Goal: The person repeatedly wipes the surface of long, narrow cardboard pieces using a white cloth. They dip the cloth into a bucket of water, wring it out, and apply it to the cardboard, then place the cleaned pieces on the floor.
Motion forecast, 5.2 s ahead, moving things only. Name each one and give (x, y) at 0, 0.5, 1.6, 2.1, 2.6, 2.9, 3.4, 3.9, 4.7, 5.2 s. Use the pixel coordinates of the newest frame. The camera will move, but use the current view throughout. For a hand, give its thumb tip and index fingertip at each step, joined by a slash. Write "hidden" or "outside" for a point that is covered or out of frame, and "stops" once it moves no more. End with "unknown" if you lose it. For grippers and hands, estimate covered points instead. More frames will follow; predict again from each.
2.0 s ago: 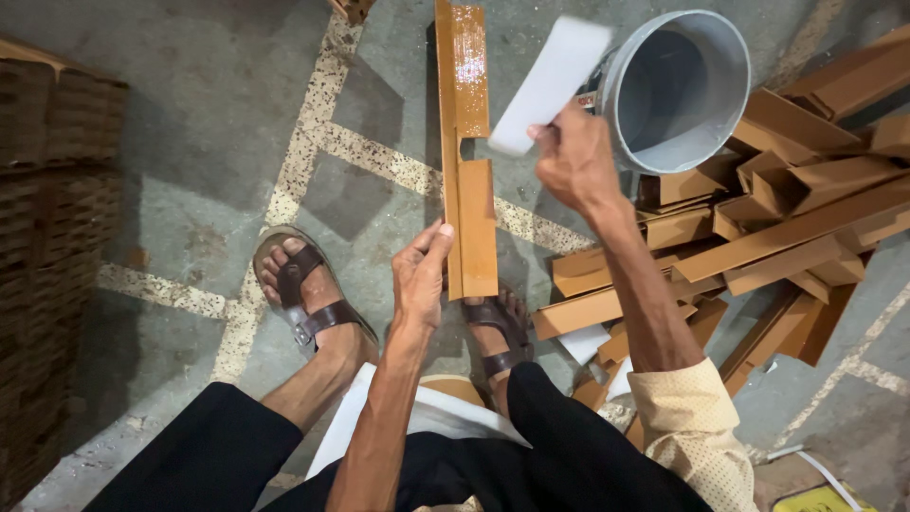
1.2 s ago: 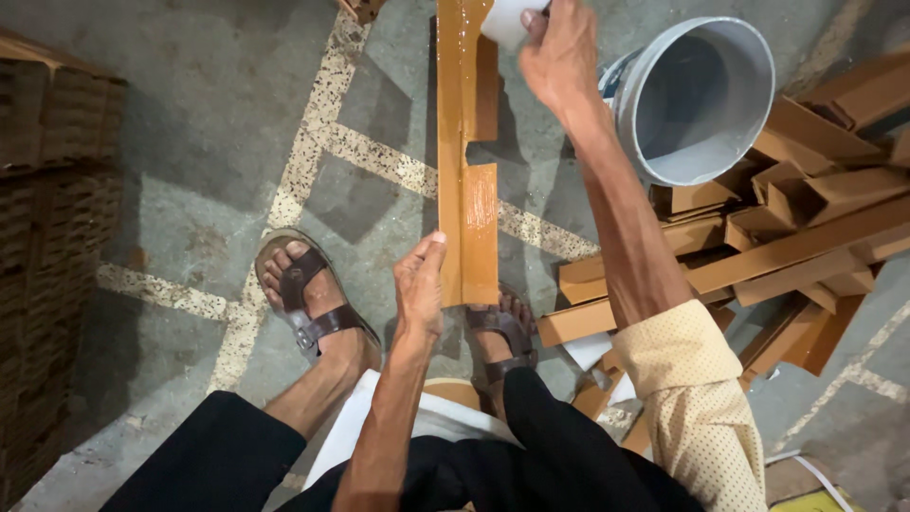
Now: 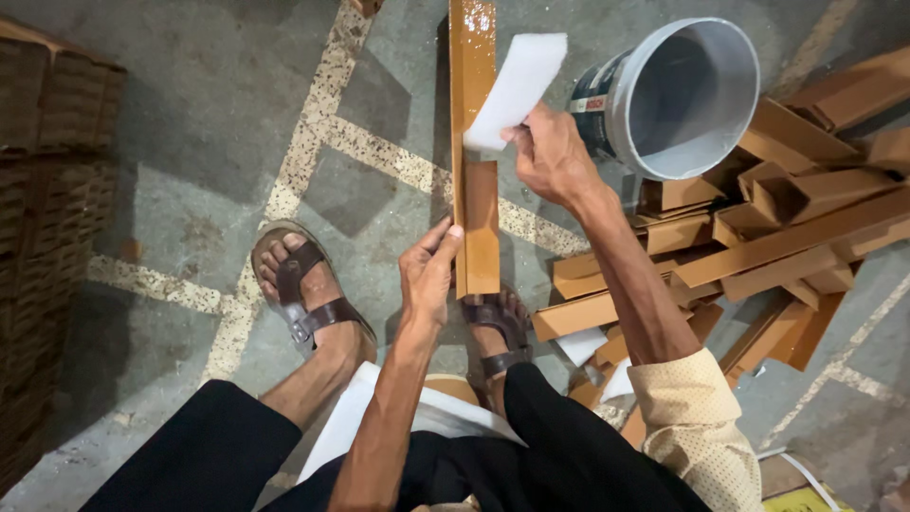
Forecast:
white foam strip: (518, 88) (609, 146) (535, 200) (569, 239) (613, 264) (578, 213) (620, 255) (620, 222) (542, 109) (524, 83)
notched cardboard angle piece: (472, 159) (479, 153) (486, 163) (493, 159) (493, 162) (495, 163) (493, 161) (485, 159) (476, 120) (473, 161)
left hand: (457, 229)/(460, 213) (463, 230)/(483, 235) (472, 228)/(487, 232) (479, 222)/(492, 227) (477, 222)/(494, 233) (477, 222)/(496, 245) (476, 221)/(497, 235) (468, 227)/(479, 216) (460, 227)/(462, 214) (457, 228)/(460, 216)
right hand: (523, 128)/(511, 116) (572, 167)/(557, 173) (540, 238)/(533, 231) (562, 246)/(543, 227) (577, 262)/(569, 254) (570, 226)/(556, 207) (588, 253)/(578, 246) (579, 249)/(571, 246) (508, 156)/(519, 131) (495, 126)/(501, 102)

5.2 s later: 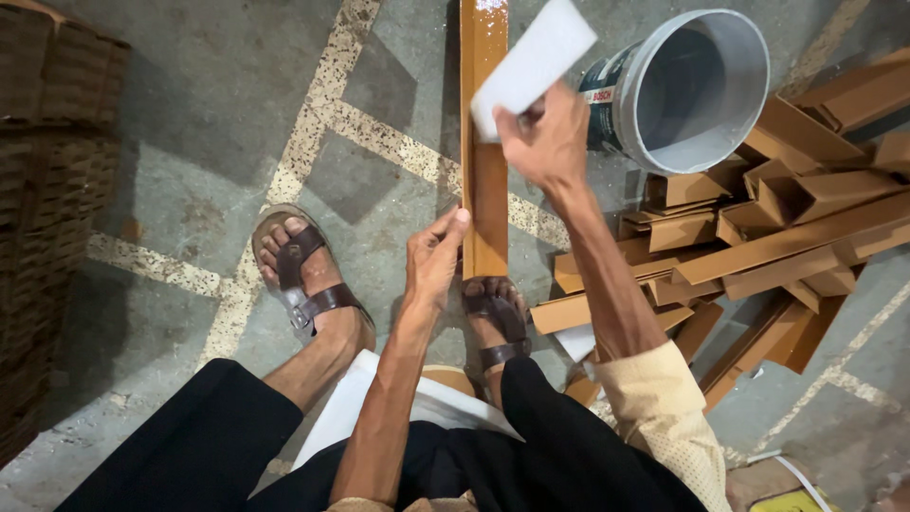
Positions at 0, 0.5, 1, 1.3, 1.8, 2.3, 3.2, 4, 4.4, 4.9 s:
white foam strip: (533, 67) (603, 92) (586, 110) (589, 107) (583, 112) (560, 130) (565, 185) (808, 55) (731, 56) (748, 64)
notched cardboard angle piece: (479, 148) (459, 182) (416, 169) (412, 149) (421, 155) (428, 161) (476, 135) (467, 165) (463, 171) (462, 156)
left hand: (462, 215)/(465, 204) (417, 227)/(429, 204) (260, 208)/(334, 178) (344, 218)/(280, 153) (381, 228)/(308, 164) (401, 243)/(345, 190) (451, 259)/(394, 200) (408, 263)/(335, 182) (392, 259)/(334, 191) (379, 238)/(319, 178)
right hand: (503, 110)/(510, 87) (543, 119)/(548, 104) (539, 123)/(552, 111) (542, 112)/(553, 112) (532, 117)/(538, 116) (502, 140)/(502, 145) (479, 208)/(491, 193) (732, 82)/(750, 52) (691, 89)/(699, 64) (706, 109)/(733, 84)

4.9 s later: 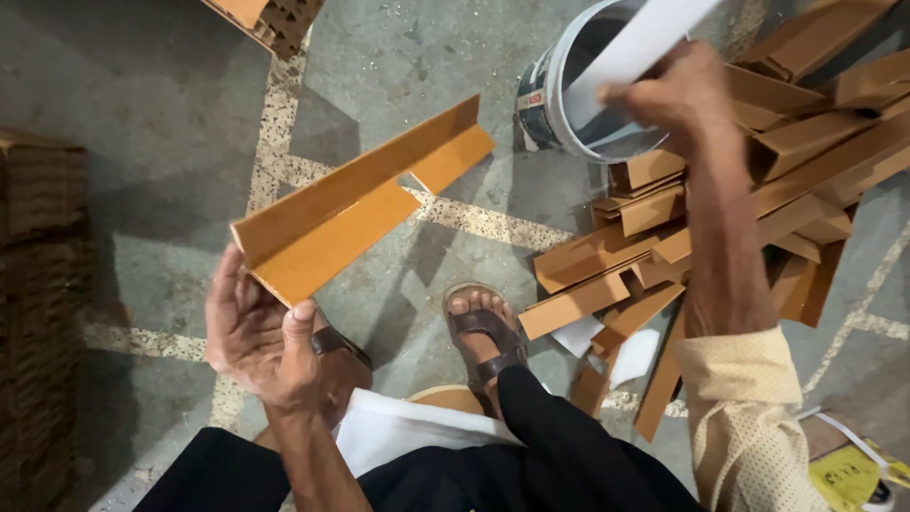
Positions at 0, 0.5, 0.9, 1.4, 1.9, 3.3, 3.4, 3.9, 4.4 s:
white foam strip: (640, 46) (663, 84) (596, 127) (478, 178) (422, 220) (433, 210) (409, 226) (523, 208) (458, 249)
notched cardboard angle piece: (370, 196) (363, 197) (364, 196) (350, 217) (355, 190) (366, 173) (369, 186) (362, 200) (365, 184)
left hand: (303, 291)/(232, 248) (305, 287)/(237, 264) (331, 292)/(264, 260) (350, 294)/(286, 266) (356, 303)/(297, 259) (365, 292)/(308, 265) (363, 291)/(319, 262) (359, 286)/(295, 248) (365, 284)/(301, 259)
right hand: (612, 95)/(633, 66) (645, 117)/(647, 121) (553, 163)/(557, 162) (422, 200)/(427, 201) (389, 269)/(386, 263) (370, 250)/(372, 242) (362, 266)/(363, 249) (467, 201)/(467, 183) (396, 254)/(391, 226)

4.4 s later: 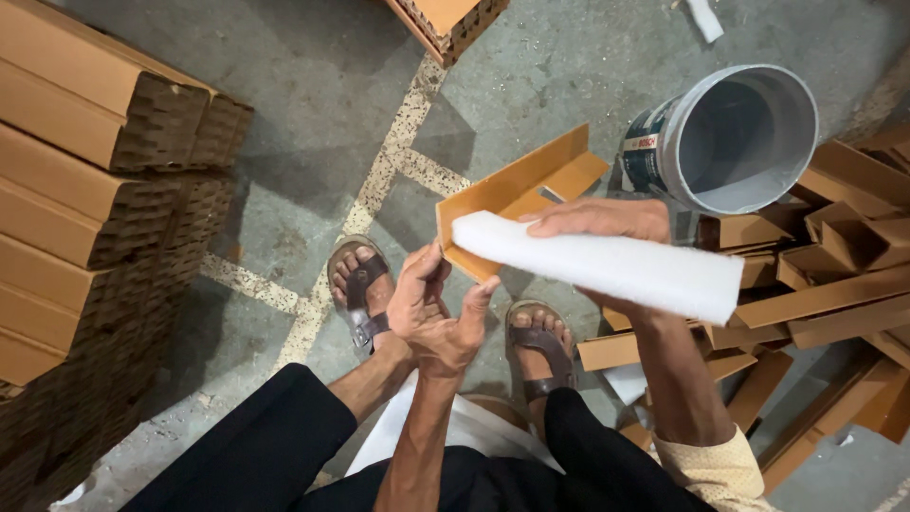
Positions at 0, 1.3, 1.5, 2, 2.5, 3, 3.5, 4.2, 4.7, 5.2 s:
white foam strip: (597, 265) (553, 235) (656, 221) (605, 200) (625, 216) (633, 236) (741, 312) (728, 346) (853, 398) (865, 402)
notched cardboard angle piece: (512, 192) (515, 187) (478, 223) (537, 163) (490, 215) (528, 175) (541, 214) (660, 79) hidden hidden
notched cardboard angle piece: (623, 350) (623, 350) (623, 350) (623, 350) (623, 350) (623, 350) (623, 350) (623, 350) (623, 350) (749, 362)
left hand: (487, 279)/(439, 243) (488, 279)/(456, 248) (486, 277)/(445, 235) (485, 281)/(442, 235) (487, 276)/(438, 238) (494, 279)/(432, 230) (500, 300)/(450, 228) (670, 138)/(594, 26) (613, 299)/(606, 270) (608, 376)/(594, 363)
right hand: (540, 256)/(538, 231) (502, 268)/(501, 243) (572, 229)/(575, 221) (538, 228)/(539, 217) (561, 220)/(581, 211) (556, 263)/(574, 238) (686, 309)/(688, 303) (684, 335)/(680, 341) (811, 371)/(817, 368) (826, 372)/(831, 372)

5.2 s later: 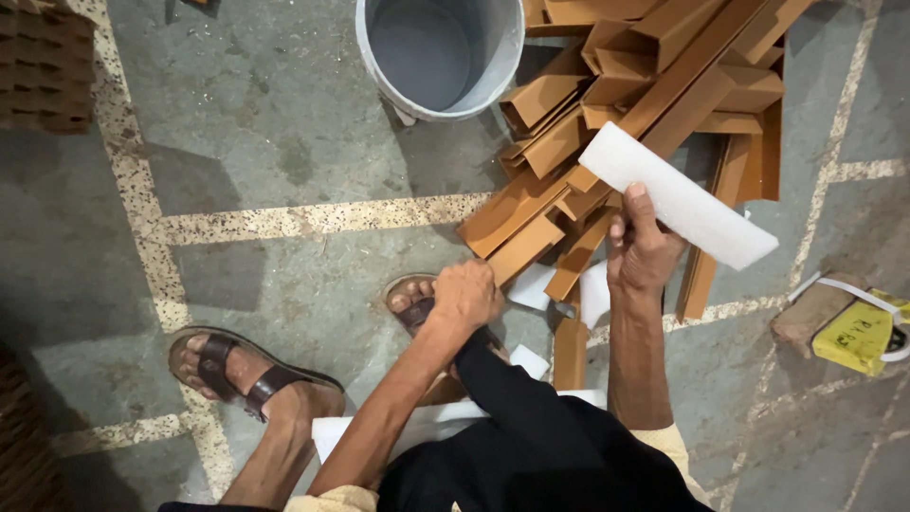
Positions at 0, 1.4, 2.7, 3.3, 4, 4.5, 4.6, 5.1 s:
white foam strip: (678, 196) (477, 249) (478, 164) (478, 138) outside outside (438, 1) outside
notched cardboard angle piece: (537, 239) (319, 257) (218, 122) (376, 31) (309, 172) (296, 121) (289, 118) (309, 126)
left hand: (497, 293)/(481, 289) (292, 237)/(311, 198) (259, 160)/(164, 49) (421, 217)/(391, 197) (344, 260)/(370, 228) (332, 259)/(357, 238) (327, 263)/(359, 237) (305, 285)/(350, 219)
right hand: (636, 189)/(643, 185) (445, 250)/(453, 192) (407, 259)/(473, 99) (400, 193)/(498, 76) (454, 21)/outside (439, 21)/outside (436, 41)/(433, 25) outside

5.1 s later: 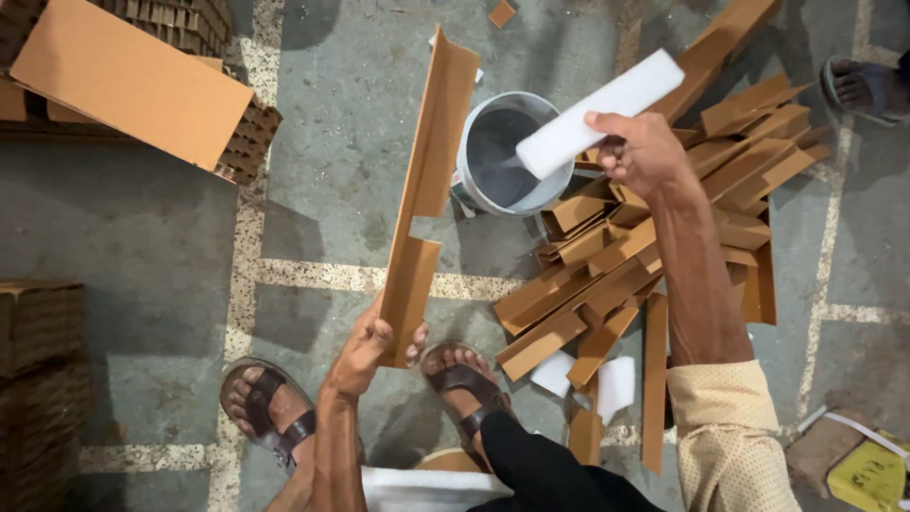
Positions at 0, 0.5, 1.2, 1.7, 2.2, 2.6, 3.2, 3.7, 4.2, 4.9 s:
white foam strip: (600, 114) (640, 116) (615, 93) (684, 63) (576, 269) (633, 112) (544, 258) (677, 48) (635, 104) (663, 64)
notched cardboard angle piece: (424, 202) (444, 204) (477, 221) (489, 229) (499, 208) (485, 231) (474, 215) (478, 225) (470, 221) (483, 221)
left hand: (379, 323)/(412, 279) (389, 325)/(442, 312) (419, 340)/(455, 294) (412, 346)/(462, 334) (407, 339)/(464, 353) (403, 338)/(462, 351) (392, 327)/(453, 343) (400, 341)/(454, 315) (415, 345)/(439, 288) (418, 338)/(451, 292)
right hand: (591, 120)/(585, 127) (628, 134)/(621, 136) (585, 59)/(602, 37) (605, 71)/(611, 66) (520, 254)/(524, 239) (614, 111)/(592, 83) (495, 262)/(498, 246) (593, 69)/(606, 56) (571, 143)/(569, 117) (610, 77)/(612, 70)

